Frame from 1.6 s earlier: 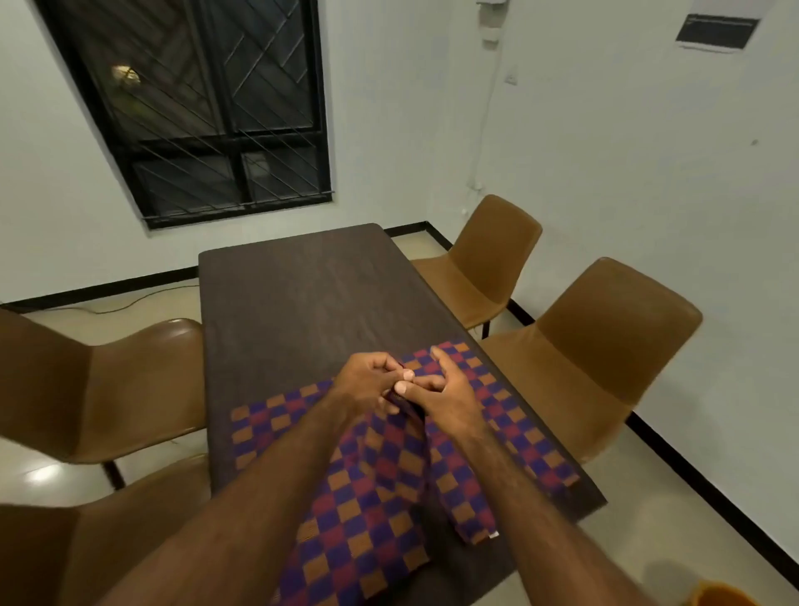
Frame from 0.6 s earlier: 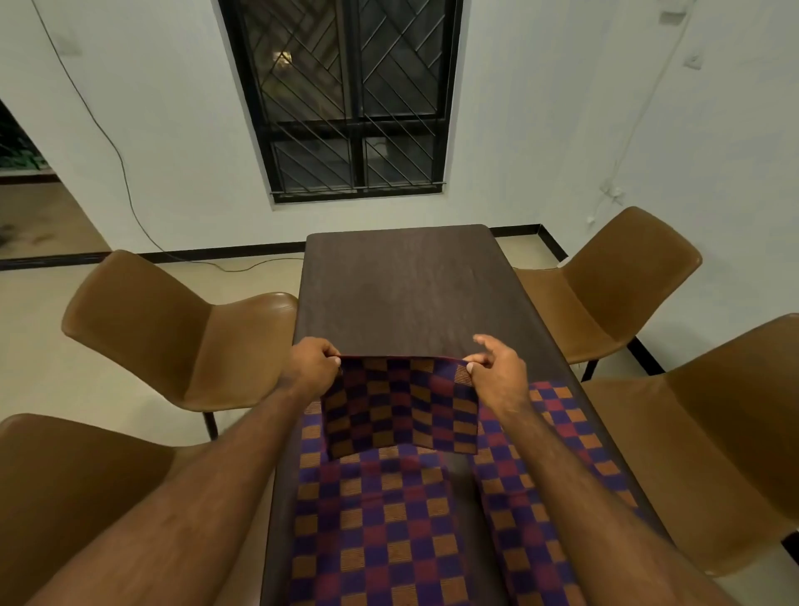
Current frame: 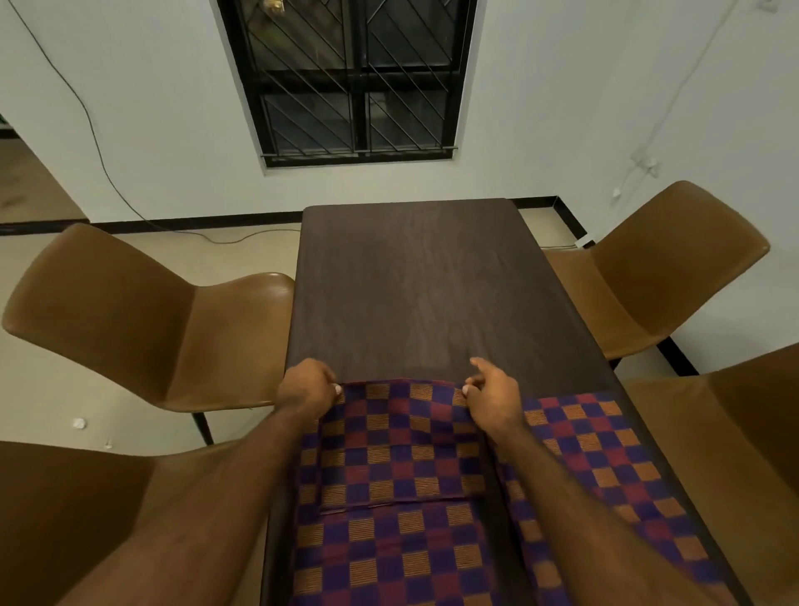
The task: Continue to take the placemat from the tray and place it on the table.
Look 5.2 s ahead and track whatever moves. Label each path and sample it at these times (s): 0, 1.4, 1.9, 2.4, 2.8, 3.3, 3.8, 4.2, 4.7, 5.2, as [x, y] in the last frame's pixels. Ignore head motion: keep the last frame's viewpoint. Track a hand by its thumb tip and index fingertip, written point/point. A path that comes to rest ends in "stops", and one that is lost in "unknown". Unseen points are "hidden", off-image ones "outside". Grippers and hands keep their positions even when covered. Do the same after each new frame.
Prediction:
purple and orange checkered placemat: [401, 444] [400, 457] [395, 386] [377, 170] [368, 277] [371, 292] [370, 295] [373, 296] [376, 294] [386, 292]
left hand: [338, 386]/[333, 386] [343, 431]/[351, 433] [335, 255]/[329, 255] [303, 91]/[295, 103] [331, 317]/[329, 312] [336, 367]/[333, 355] [333, 371]/[330, 358] [337, 378]/[335, 358] [335, 386]/[335, 360] [393, 355]/[383, 318]
right hand: [470, 386]/[476, 359] [455, 434]/[452, 432] [442, 248]/[438, 251] [442, 109]/[437, 120] [427, 303]/[413, 292] [423, 355]/[417, 332] [421, 366]/[413, 343] [422, 369]/[418, 344] [426, 380]/[421, 343] [447, 375]/[460, 339]

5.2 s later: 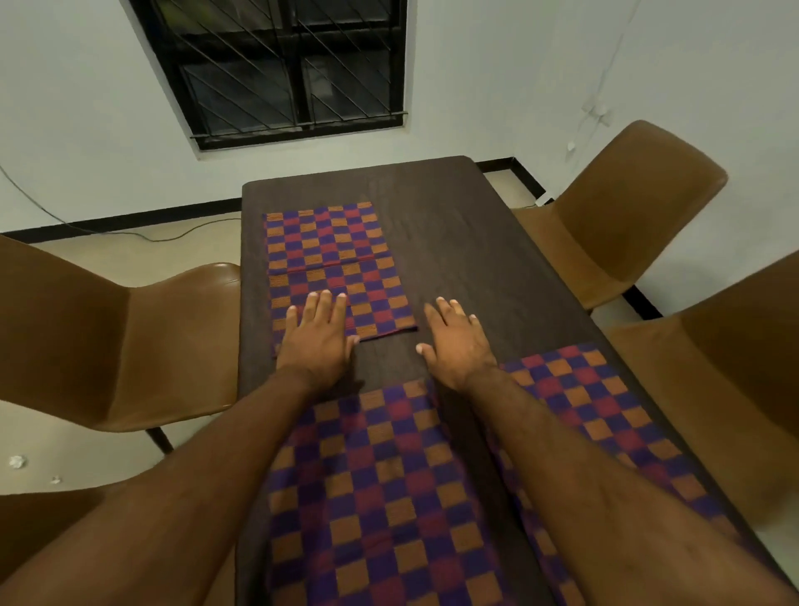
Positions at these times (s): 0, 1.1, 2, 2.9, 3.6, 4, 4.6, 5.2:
purple and orange checkered placemat: hidden hidden outside hidden hidden outside [714, 524] [636, 451]
left hand: [357, 331]/[340, 292] outside outside outside outside outside [617, 406]/[619, 422] [516, 392]/[525, 395]

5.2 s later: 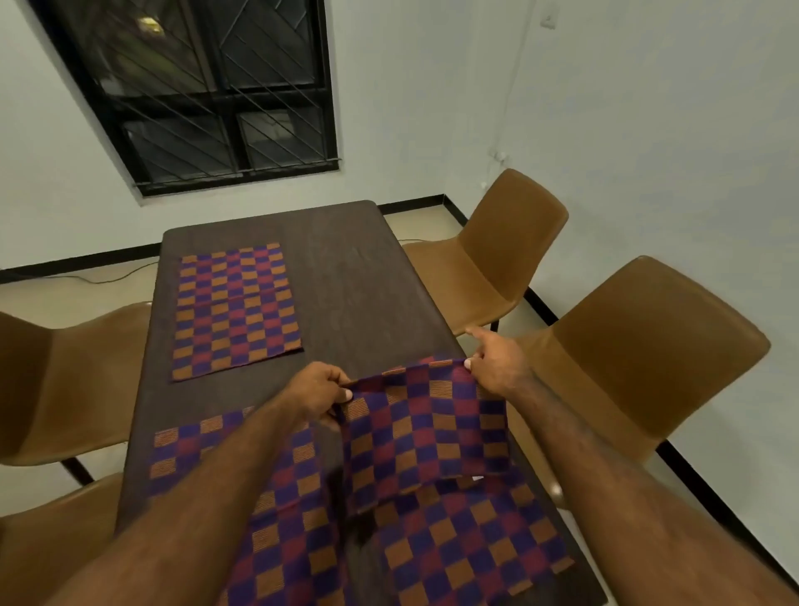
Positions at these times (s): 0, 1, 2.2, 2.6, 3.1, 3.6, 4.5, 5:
purple and orange checkered placemat: [424, 431] [410, 430] [420, 432] [398, 381] [335, 166] [351, 271] [355, 278] [356, 278]
left hand: [343, 393]/[350, 395] [392, 487]/[389, 471] [357, 395]/[352, 396] [312, 290]/[311, 293] [259, 105]/[264, 119] [326, 329]/[329, 323] [330, 348]/[332, 342] [332, 349]/[332, 336]
right hand: [466, 357]/[466, 327] [463, 463]/[442, 442] [462, 370]/[458, 373] [421, 269]/[417, 274] [404, 111]/[395, 114] [413, 301]/[401, 292] [417, 325]/[406, 308] [418, 329]/[409, 310]

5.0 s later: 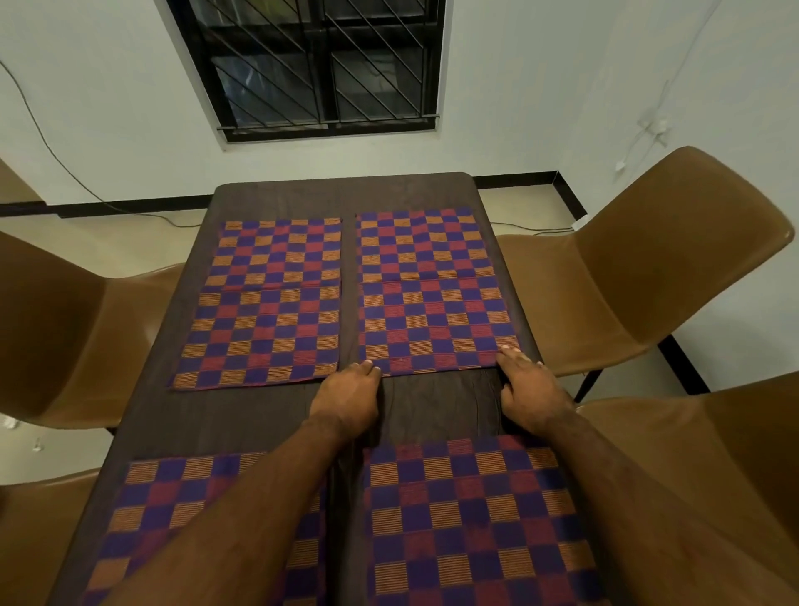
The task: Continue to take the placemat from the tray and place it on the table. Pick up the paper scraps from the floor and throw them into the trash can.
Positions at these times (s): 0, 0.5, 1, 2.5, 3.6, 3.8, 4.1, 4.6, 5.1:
left hand: [376, 392]/[379, 368] [384, 401]/[376, 365] [344, 421]/[330, 370] [315, 576]/[300, 483] outside outside outside outside unknown
right hand: [506, 386]/[497, 352] [504, 388]/[502, 358] [442, 425]/[455, 389] outside/[449, 553] outside outside outside outside outside

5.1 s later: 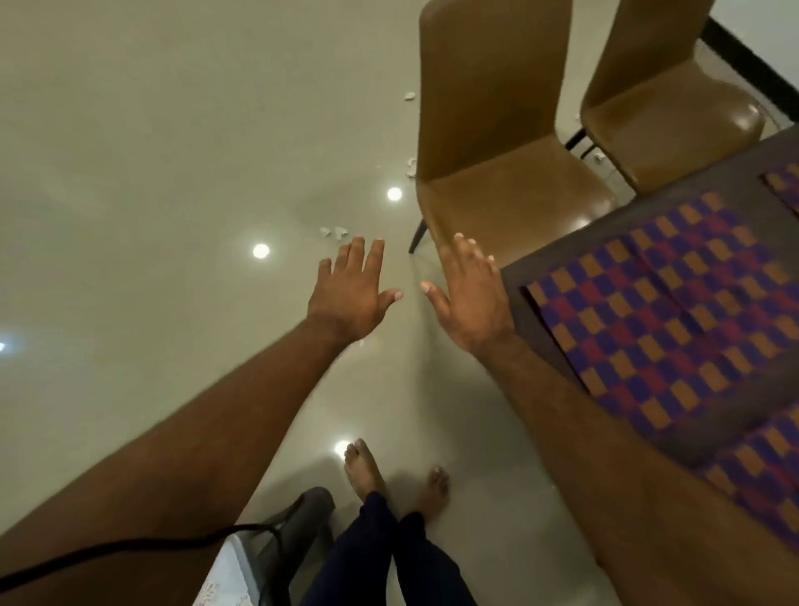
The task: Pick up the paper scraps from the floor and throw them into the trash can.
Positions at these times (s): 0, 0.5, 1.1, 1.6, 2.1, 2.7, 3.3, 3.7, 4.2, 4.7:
small curled paper scrap: [361, 338] [361, 338] [361, 338] [361, 338] [361, 338] [361, 338] [361, 338] [353, 340] [344, 342] hidden
left hand: [391, 290]/[366, 243] [311, 353]/[284, 321] [320, 379]/[299, 358] [275, 398]/[260, 376] [278, 405]/[264, 384] [286, 402]/[274, 382] [306, 361]/[302, 346] [308, 357]/[306, 341] [303, 349]/[301, 334] [302, 346]/[298, 333]
right hand: [419, 285]/[435, 247] [350, 358]/[357, 327] [342, 382]/[346, 359] [316, 392]/[314, 372] [301, 406]/[287, 397] [315, 404]/[313, 406] [359, 342]/[356, 342] [356, 337]/[354, 330] [342, 337]/[336, 334] [335, 349]/[329, 348]

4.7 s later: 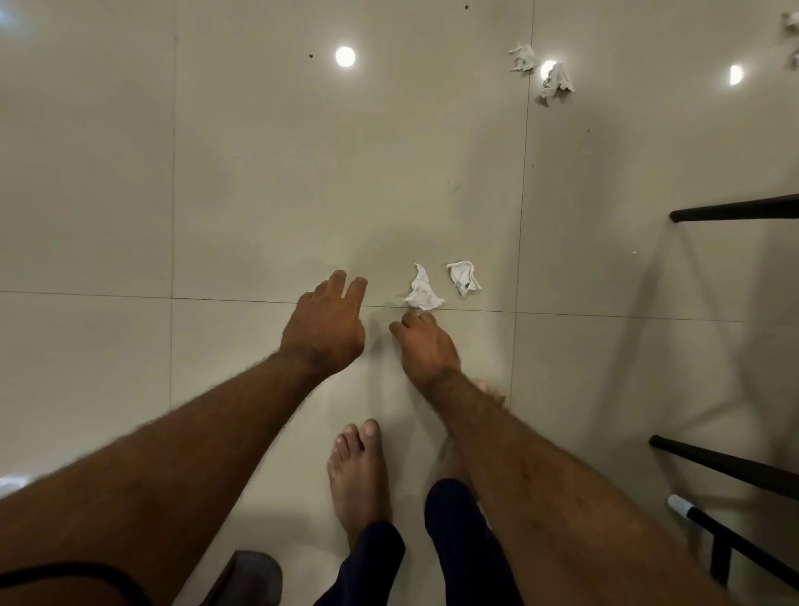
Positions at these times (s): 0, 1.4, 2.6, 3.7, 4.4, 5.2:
crumpled white paper scrap: [523, 57] [523, 57] [523, 57] [523, 57] outside outside
ragged white paper scrap: [556, 81] [556, 81] [556, 81] hidden [530, 5] outside
left hand: [351, 320]/[356, 280] [409, 287]/[401, 253] [503, 43]/[529, 49] [477, 26]/[455, 63] outside outside
right hand: [413, 346]/[400, 332] [452, 293]/[440, 272] [563, 27]/outside [537, 61]/[526, 18] outside outside

